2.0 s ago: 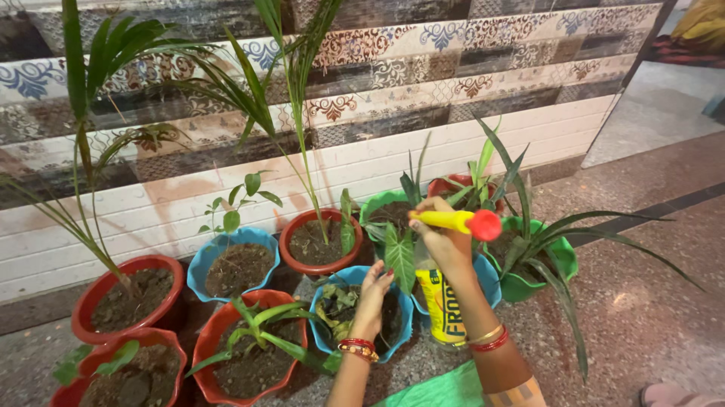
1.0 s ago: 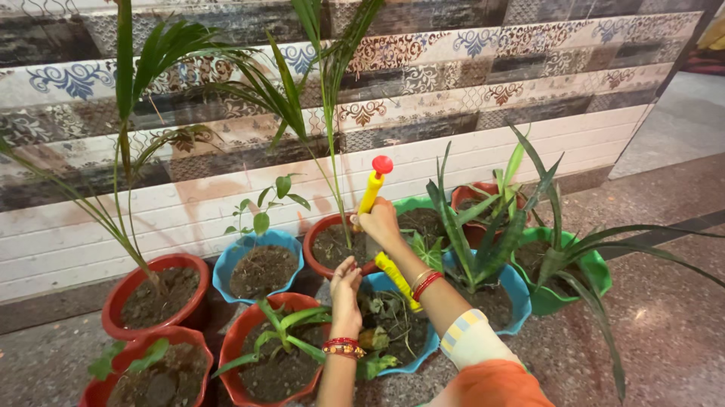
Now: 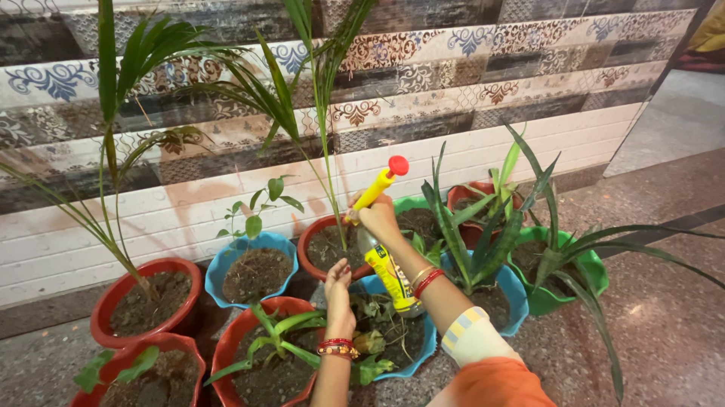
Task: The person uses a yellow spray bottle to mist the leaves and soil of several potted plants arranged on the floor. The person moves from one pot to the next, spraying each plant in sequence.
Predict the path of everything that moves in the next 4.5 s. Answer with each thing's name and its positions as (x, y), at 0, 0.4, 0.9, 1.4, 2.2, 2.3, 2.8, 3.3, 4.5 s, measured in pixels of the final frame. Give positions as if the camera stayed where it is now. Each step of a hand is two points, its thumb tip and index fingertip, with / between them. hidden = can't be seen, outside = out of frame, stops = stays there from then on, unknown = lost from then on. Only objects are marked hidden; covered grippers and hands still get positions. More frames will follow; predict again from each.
yellow pump spray bottle: (379, 258) (379, 259) (408, 279) (417, 297) (448, 365) (442, 370) (449, 374) (442, 379) (497, 353)
left hand: (347, 274)/(345, 261) (347, 276)/(344, 262) (344, 283)/(342, 268) (329, 294)/(327, 278) (385, 363)/(367, 333) (388, 372)/(370, 336) (383, 372)/(378, 354) (371, 371)/(364, 351) (405, 359)/(401, 343)
right hand: (354, 212)/(351, 206) (347, 216)/(349, 214) (370, 236)/(371, 232) (381, 247)/(380, 240) (418, 324)/(416, 314) (409, 329)/(409, 320) (421, 318)/(423, 312) (405, 340)/(403, 329) (475, 296)/(477, 286)

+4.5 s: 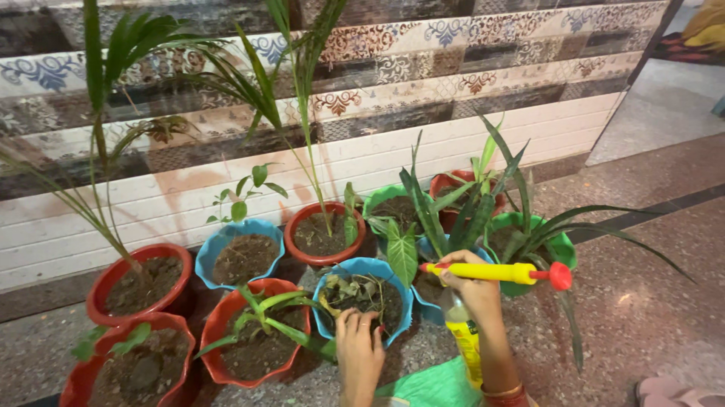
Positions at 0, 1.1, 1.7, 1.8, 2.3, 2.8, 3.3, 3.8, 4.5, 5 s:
yellow pump spray bottle: (460, 322) (475, 318) (487, 317) (479, 317) (463, 314) (441, 288) (421, 256) (426, 255) (428, 242) (412, 231)
left hand: (378, 330)/(374, 315) (411, 278)/(403, 266) (409, 273)/(399, 262) (409, 274)/(399, 262) (396, 263)/(394, 251) (361, 246)/(364, 235) (363, 251)/(367, 241) (369, 257)/(370, 246) (388, 267)/(387, 256) (373, 257)/(365, 247)
right hand: (442, 273)/(443, 264) (457, 269)/(461, 260) (470, 266)/(475, 263) (465, 264)/(470, 257) (454, 263)/(459, 255) (429, 239)/(436, 228) (406, 204)/(413, 199) (413, 204)/(418, 198) (403, 193)/(407, 185) (390, 184)/(391, 178)

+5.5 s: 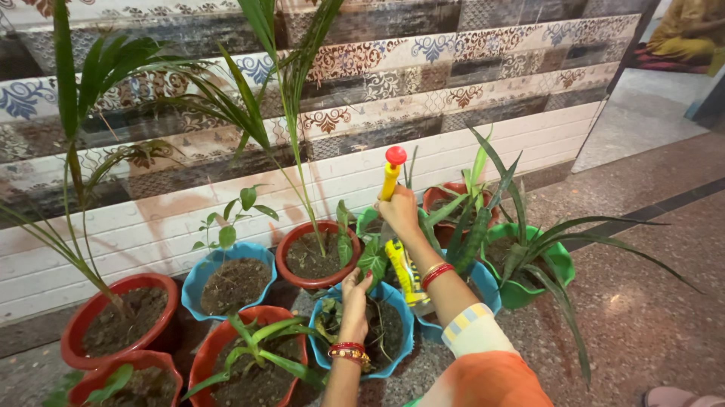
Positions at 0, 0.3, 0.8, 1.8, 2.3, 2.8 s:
yellow pump spray bottle: (397, 251) (402, 257) (449, 304) (490, 333) (497, 336) (555, 330)
left hand: (367, 276)/(358, 269) (368, 276)/(359, 268) (396, 287)/(377, 267) (464, 327)/(462, 304) (457, 331)/(446, 298) (495, 330)/(480, 286)
right hand: (377, 202)/(381, 198) (378, 210)/(381, 204) (450, 254)/(453, 240) (478, 279)/(484, 271) (489, 279)/(496, 266) (564, 277)/(575, 269)

